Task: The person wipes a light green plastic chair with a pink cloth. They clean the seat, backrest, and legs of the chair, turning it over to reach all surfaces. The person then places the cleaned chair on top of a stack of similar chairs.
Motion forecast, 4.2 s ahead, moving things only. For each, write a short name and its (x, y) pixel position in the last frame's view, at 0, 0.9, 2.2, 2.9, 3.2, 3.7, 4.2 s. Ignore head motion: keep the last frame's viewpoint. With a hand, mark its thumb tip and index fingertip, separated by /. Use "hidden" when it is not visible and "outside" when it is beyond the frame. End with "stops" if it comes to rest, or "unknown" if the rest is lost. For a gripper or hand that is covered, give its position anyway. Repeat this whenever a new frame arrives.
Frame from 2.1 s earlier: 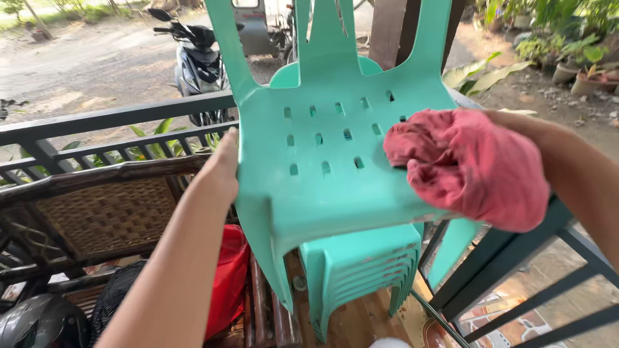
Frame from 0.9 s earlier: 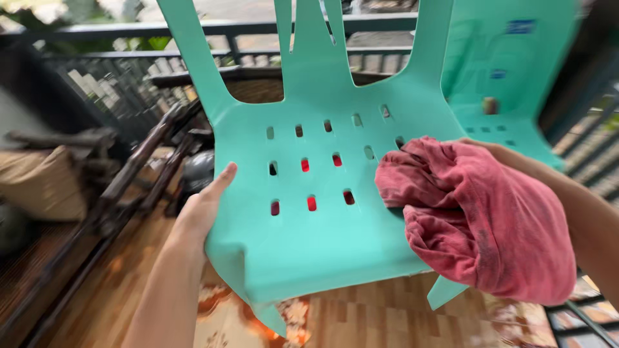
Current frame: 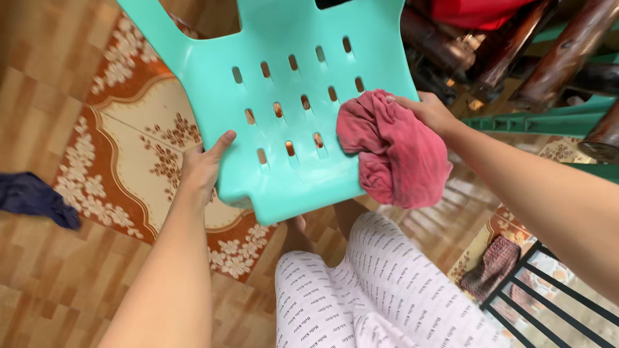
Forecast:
light green plastic chair: (295, 97) (301, 102) (275, 87) (221, 26) (208, 63) (56, 56) (11, 126)
pink cloth: (395, 150) (359, 149) (340, 127) (431, 0) (518, 68) (187, 72) (165, 250)
left hand: (235, 134)/(228, 144) (267, 161)/(235, 148) (270, 171)/(262, 136) outside outside outside unknown
right hand: (396, 101)/(393, 105) (353, 130)/(341, 105) (338, 108)/(337, 99) outside (558, 21)/outside unknown

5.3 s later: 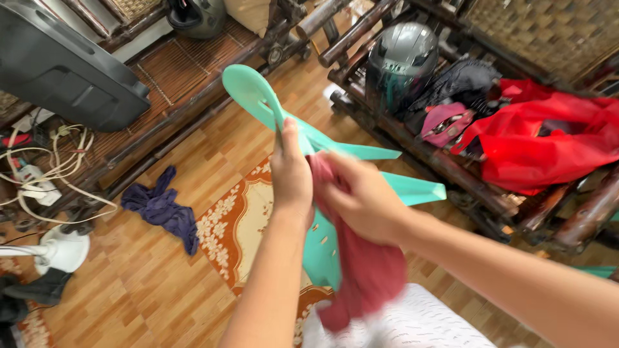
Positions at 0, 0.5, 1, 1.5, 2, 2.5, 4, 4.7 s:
light green plastic chair: (324, 208) (344, 165) (350, 151) (331, 140) (320, 169) (327, 203) (320, 238) (342, 236)
pink cloth: (363, 251) (360, 237) (340, 225) (359, 206) (368, 181) (364, 225) (340, 209) (344, 188)
left hand: (291, 124)/(310, 124) (300, 147)/(314, 138) (314, 156)/(328, 151) (287, 80)/(308, 92) (319, 123)/(318, 134) (314, 113)/(321, 129) (275, 124)/(300, 146) (268, 151)/(284, 148)
right hand: (320, 176)/(321, 163) (359, 216)/(362, 206) (348, 194)/(347, 178) (343, 169)/(340, 153) (348, 130)/(338, 126) (331, 150)/(327, 140) (306, 175)/(308, 162) (283, 153)/(286, 154)

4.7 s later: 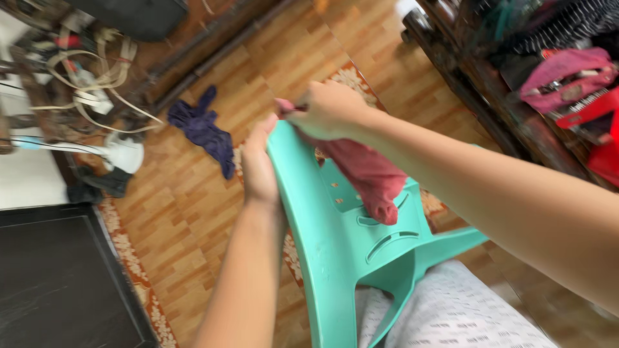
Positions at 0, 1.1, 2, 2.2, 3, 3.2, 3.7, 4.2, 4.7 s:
light green plastic chair: (353, 227) (368, 230) (382, 232) (377, 237) (387, 240) (379, 239) (383, 244) (366, 244) (376, 244)
pink cloth: (363, 164) (420, 188) (502, 190) (446, 213) (456, 215) (447, 219) (495, 199) (436, 249) (430, 280)
left hand: (267, 116)/(288, 113) (293, 134)/(311, 136) (313, 150)/(326, 171) (307, 147)/(318, 168) (324, 147)/(334, 168) (315, 148)/(323, 169) (316, 151)/(328, 171) (350, 217)/(356, 211) (397, 279)/(413, 280)
right hand: (289, 115)/(294, 113) (371, 152)/(382, 158) (441, 194)/(448, 192) (396, 218)/(392, 210) (423, 178)/(431, 180) (394, 196)/(394, 192) (441, 196)/(445, 193) (439, 249)/(438, 236) (439, 271)/(443, 259)

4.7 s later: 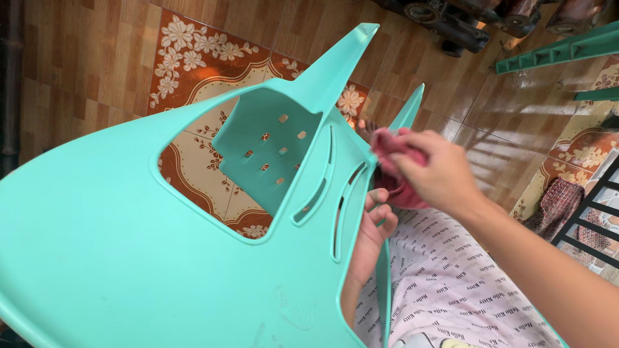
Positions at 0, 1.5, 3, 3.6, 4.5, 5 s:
light green plastic chair: (305, 184) (380, 172) (369, 155) (433, 168) (367, 214) (338, 225)
pink cloth: (397, 169) (441, 85) (412, 179) (420, 110) (401, 142) (436, 71)
left hand: (347, 202)/(365, 191) (342, 302)/(378, 288) (433, 162)/(437, 203) (393, 174)/(399, 262) (291, 226)/(313, 313) (270, 238)/(307, 324)
right hand: (399, 155)/(399, 138) (430, 47)/(433, 39) (405, 142)/(408, 135) (368, 106)/(370, 98) (381, 102)/(387, 97) (403, 28)/(406, 22)

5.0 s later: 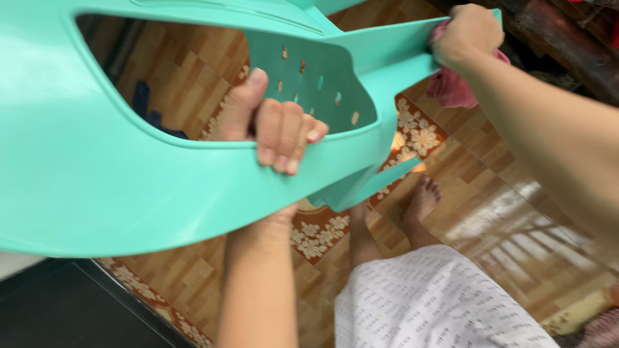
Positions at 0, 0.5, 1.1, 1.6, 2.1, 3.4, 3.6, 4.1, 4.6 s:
light green plastic chair: (305, 87) (299, 72) (290, 41) (295, 53) outside (356, 77) (360, 85) (391, 69) (382, 75)
pink cloth: (457, 79) (415, 78) (439, 100) (414, 115) (382, 118) (433, 161) (430, 147) (427, 127) (426, 129)
left hand: (248, 75)/(249, 160) (216, 87)/(209, 161) (250, 74)/(229, 142) (248, 74)/(224, 135) outside/(275, 26) outside outside (339, 123)/(347, 144) (356, 118)/(362, 138)
right hand: (440, 29)/(445, 24) (420, 35)/(424, 28) (445, 63)/(446, 59) (427, 73)/(431, 73) (392, 87)/(397, 80) (402, 116)/(392, 112) (405, 99)/(397, 104) (419, 82)/(414, 91) (420, 85)/(418, 91)

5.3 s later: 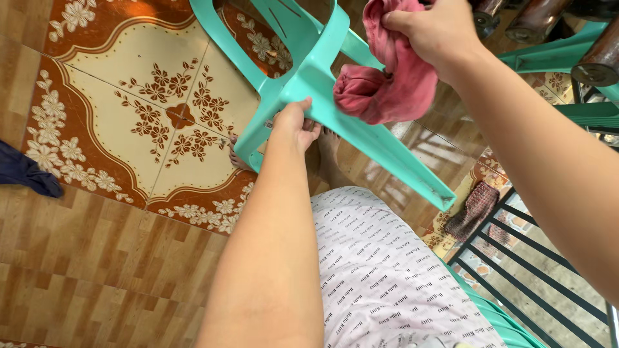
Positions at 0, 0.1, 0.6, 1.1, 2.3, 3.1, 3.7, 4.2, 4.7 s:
light green plastic chair: (309, 68) (315, 67) (328, 62) (319, 56) (293, 48) (298, 34) (288, 22) (272, 37) (262, 56)
pink cloth: (392, 77) (381, 81) (441, 141) (473, 153) (455, 79) (475, 71) (483, 22) outside (376, 170)
left hand: (308, 97)/(307, 98) (299, 90)/(311, 95) (297, 82)/(323, 93) (300, 82)/(310, 84) (276, 142)/(256, 150) (257, 137)/(256, 136) (249, 115)/(251, 120) (250, 103)/(251, 112) (251, 73)/(254, 86)
right hand: (387, 26)/(393, 23) (369, 38)/(375, 20) (385, 146)/(385, 136) (412, 158)/(419, 147) (383, 83)/(389, 63) (399, 68)/(410, 53) (404, 13)/outside (392, 19)/(380, 14) (318, 151)/(334, 144)

